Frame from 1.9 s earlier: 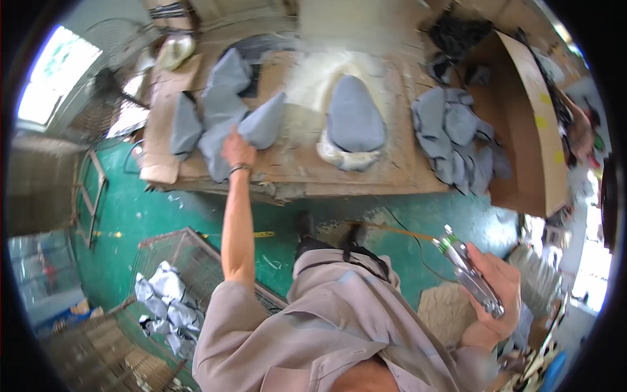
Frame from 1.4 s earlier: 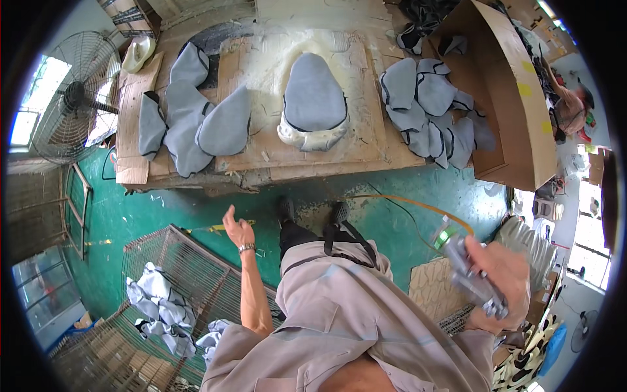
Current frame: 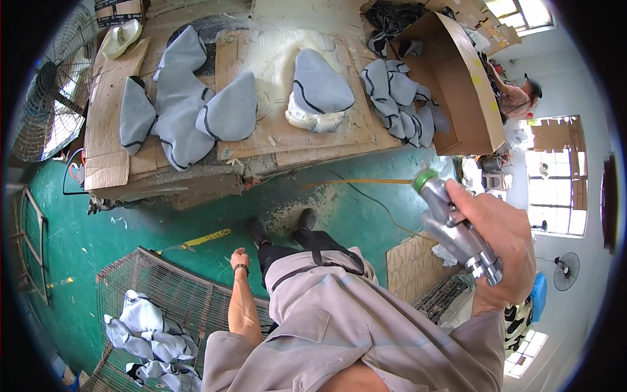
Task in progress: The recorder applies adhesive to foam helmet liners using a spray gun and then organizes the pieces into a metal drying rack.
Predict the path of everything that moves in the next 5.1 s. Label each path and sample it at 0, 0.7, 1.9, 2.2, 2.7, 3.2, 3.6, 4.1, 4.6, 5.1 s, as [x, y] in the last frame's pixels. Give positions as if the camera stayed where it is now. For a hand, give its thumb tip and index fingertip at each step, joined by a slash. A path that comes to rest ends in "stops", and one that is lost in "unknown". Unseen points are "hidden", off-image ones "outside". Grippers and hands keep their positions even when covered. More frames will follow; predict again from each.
metal spray gun with green collar: [458, 229] [469, 239] [485, 165] [481, 160] [478, 150] [463, 144] [474, 150] [487, 160] [492, 177] [494, 175]
left hand: [243, 254]/[243, 247] [245, 254]/[243, 248] [342, 126]/[339, 108] [343, 125]/[346, 105] [357, 120]/[355, 106] [353, 158]/[360, 140] [277, 206]/[279, 194] [265, 252]/[264, 246] [272, 240]/[268, 235] [277, 226]/[275, 219]
right hand: [455, 230]/[457, 170] [469, 247]/[470, 209] [487, 172]/[483, 147] [482, 170]/[480, 145] [476, 155]/[473, 124] [464, 149]/[455, 114] [476, 154]/[470, 122] [487, 168]/[484, 143] [489, 182]/[491, 158] [496, 184]/[490, 165]

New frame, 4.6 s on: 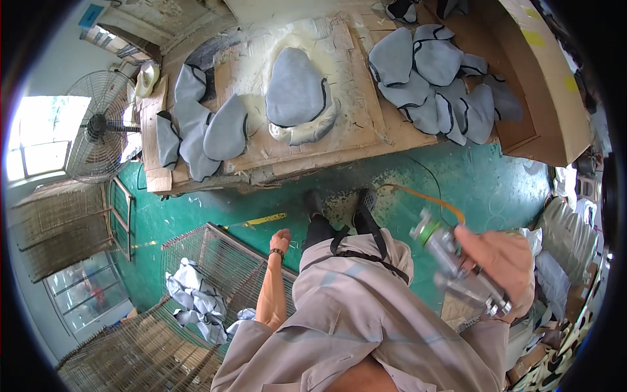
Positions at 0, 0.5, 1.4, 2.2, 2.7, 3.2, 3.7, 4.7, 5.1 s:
metal spray gun with green collar: [460, 267] [491, 251] [251, 214] [106, 150] [129, 122] [153, 75] [183, 50] [189, 70] [191, 77]
gray black-trimmed helmet liner: [226, 130] [226, 130] [226, 130] [226, 130] [226, 130] [179, 160] [153, 229] [162, 150] [162, 154]
left hand: [287, 237]/[287, 231] [288, 227]/[289, 219] [277, 224]/[278, 219] [235, 194]/[235, 188] [212, 157]/[207, 157] [167, 183]/[165, 183] [155, 240]/[154, 241] [170, 167]/[174, 167] [173, 170]/[181, 170]
right hand: [460, 268]/[468, 223] [488, 271]/[496, 225] [347, 247]/[355, 178] [151, 167]/[182, 135] [177, 136]/[209, 120] [198, 69]/[206, 68] [203, 59]/[205, 43] [232, 162]/[238, 165] [198, 177]/[194, 170]

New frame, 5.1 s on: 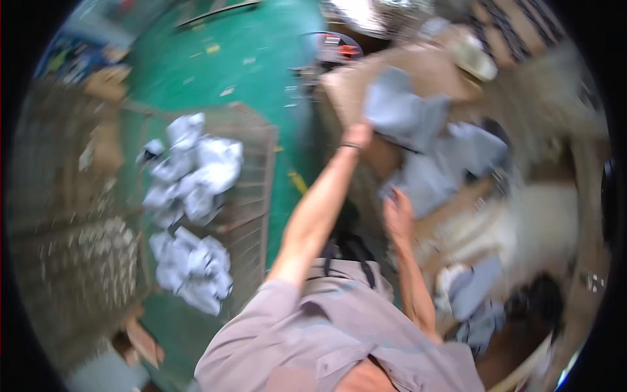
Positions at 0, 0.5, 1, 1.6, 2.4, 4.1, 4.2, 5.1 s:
gray black-trimmed helmet liner: [390, 103] [387, 106] [387, 106] [387, 106] [388, 102] [160, 142] [153, 144] [147, 197]
gray black-trimmed helmet liner: [427, 120] [427, 120] [427, 120] [427, 120] [430, 118] [173, 136] [165, 138] [157, 179]
small bunch of gray helmet liners: [429, 178] [429, 178] [429, 178] [429, 178] [428, 176] [412, 159] [393, 149] [213, 160]
left hand: [371, 124]/[369, 132] [199, 137]/[191, 136] [68, 199]/[60, 205] [235, 193]/[230, 187] [378, 121]/[377, 126] [168, 155]/[169, 151] [160, 158]/[161, 153] [166, 212]/[156, 224]
right hand: [388, 199]/[393, 188] [385, 148]/[386, 139] [301, 181]/[303, 176] [345, 189]/[348, 187] [422, 211]/[424, 215] [416, 158]/[424, 154] [398, 145]/[406, 138] [225, 158]/[226, 143]

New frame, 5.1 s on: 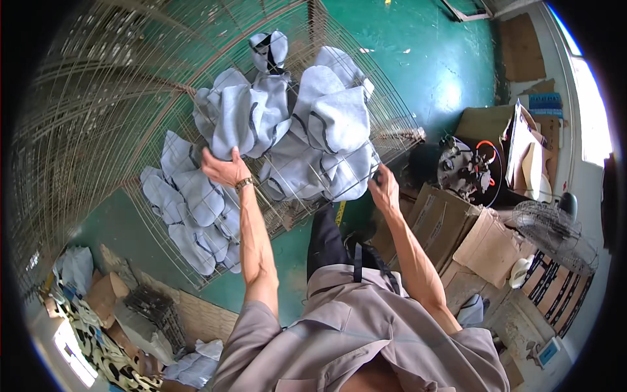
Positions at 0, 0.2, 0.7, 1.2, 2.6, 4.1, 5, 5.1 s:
gray black-trimmed helmet liner: [233, 120] [235, 114] [250, 125] stops
gray black-trimmed helmet liner: [472, 311] [472, 311] [472, 311] [496, 307] hidden hidden [318, 173] [318, 173]
gray black-trimmed helmet liner: [405, 366] [405, 366] [405, 366] [405, 366] [405, 366] [401, 390] [538, 242] [534, 119]
left hand: [234, 147]/[209, 152] [232, 150]/[228, 132] [226, 128]/[212, 123] [295, 213]/[293, 204] [361, 264]/[368, 254] [392, 365]/[406, 364] [281, 264]/[286, 252] [266, 265]/[269, 253]
right hand: [371, 181]/[382, 165] [390, 216]/[400, 206] [464, 299]/[473, 307] [498, 316]/[500, 315] [398, 349]/[405, 351] outside [534, 279]/[546, 270] [507, 173]/[525, 164]

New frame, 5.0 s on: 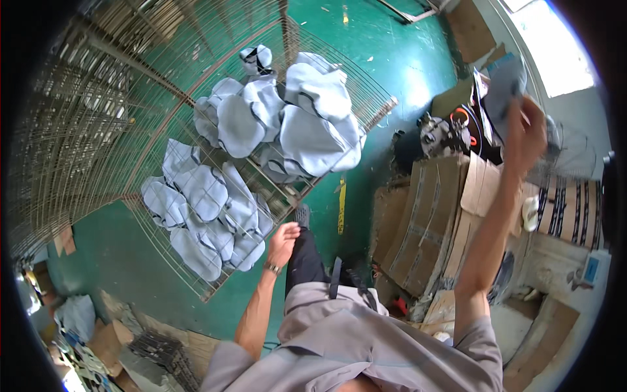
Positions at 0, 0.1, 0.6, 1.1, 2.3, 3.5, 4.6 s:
gray black-trimmed helmet liner: [505, 90] [442, 10] [259, 63] stops
large bunch of gray helmet liners: [412, 385] [412, 385] [412, 385] [412, 385] [412, 385] outside [415, 376]
left hand: [293, 239]/[295, 225] [276, 244]/[278, 229] [269, 249]/[269, 234] [321, 261]/[331, 248] [416, 380]/[418, 369] [439, 379]/[440, 372] [434, 363]/[433, 356]
right hand: [516, 101]/[522, 97] [429, 25]/[436, 17] [283, 129]/[277, 112] [383, 286]/[388, 278] outside/[370, 391] outside outside

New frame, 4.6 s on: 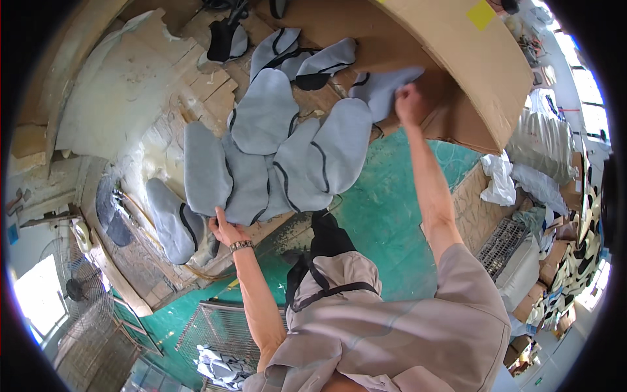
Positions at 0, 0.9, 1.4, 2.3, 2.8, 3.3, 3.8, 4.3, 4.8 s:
large bunch of gray helmet liners: [274, 157] [245, 182] outside outside outside outside outside stops
gray black-trimmed helmet liner: [386, 90] [340, 164] outside outside outside stops
left hand: [217, 206]/[216, 212] [202, 219]/[201, 222] [205, 390]/[199, 384] outside outside/[345, 388] [344, 391]/[344, 386] [344, 389]/[349, 382] [344, 390]/[347, 383] outside/[349, 391]
right hand: [402, 91]/[405, 92] [353, 185]/[358, 181] [273, 346]/[263, 330] outside [297, 381]/[298, 379] outside [335, 388]/[336, 389] outside [338, 390]/[337, 389]

